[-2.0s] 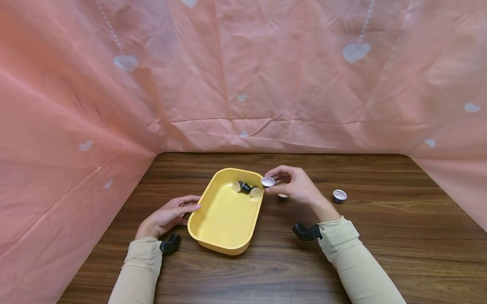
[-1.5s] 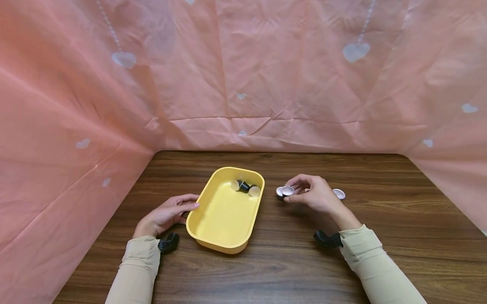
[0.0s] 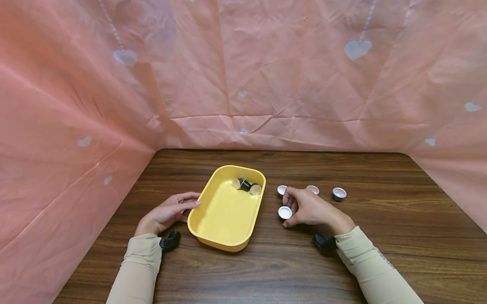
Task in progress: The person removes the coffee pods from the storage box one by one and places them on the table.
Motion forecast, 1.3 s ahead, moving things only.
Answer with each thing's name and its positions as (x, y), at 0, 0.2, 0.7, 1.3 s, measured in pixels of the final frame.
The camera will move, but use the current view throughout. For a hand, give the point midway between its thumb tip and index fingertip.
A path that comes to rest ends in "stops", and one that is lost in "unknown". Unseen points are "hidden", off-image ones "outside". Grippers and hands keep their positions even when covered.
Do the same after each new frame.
right hand: (289, 216) (289, 214) (290, 200) (293, 178)

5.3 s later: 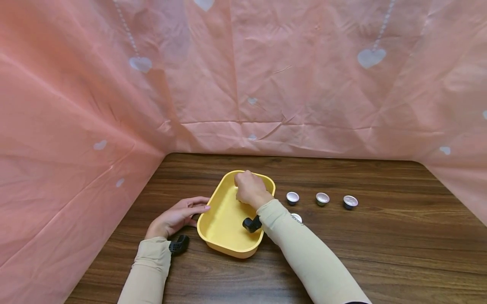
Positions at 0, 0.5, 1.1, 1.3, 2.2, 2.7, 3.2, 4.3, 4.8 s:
dark coffee pod with foil lid: hidden hidden (232, 183) (233, 181) (258, 185) (276, 192) (307, 198) (327, 211) (328, 220)
right hand: (247, 192) (247, 191) (236, 184) (236, 183) (259, 187) (277, 193) (307, 200) (327, 215) (331, 225)

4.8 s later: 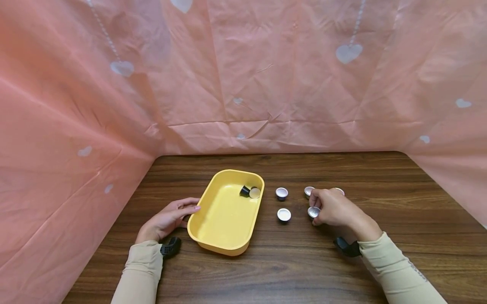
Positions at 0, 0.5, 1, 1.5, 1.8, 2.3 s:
right hand: (317, 217) (316, 217) (314, 195) (316, 179) (310, 181) (284, 177)

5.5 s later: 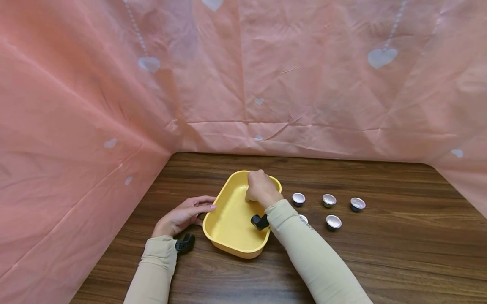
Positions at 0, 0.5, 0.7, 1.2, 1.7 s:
right hand: (254, 195) (248, 195) (244, 195) (242, 191) (248, 189)

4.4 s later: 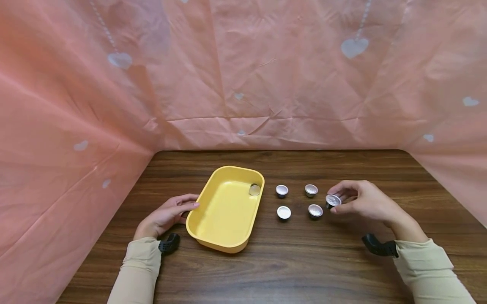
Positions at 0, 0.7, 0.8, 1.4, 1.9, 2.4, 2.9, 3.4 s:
dark coffee pod with foil lid: (333, 202) (341, 210) stops
right hand: (333, 203) (343, 214) (344, 216) (345, 215) (343, 211) (333, 194) (274, 178) (241, 172)

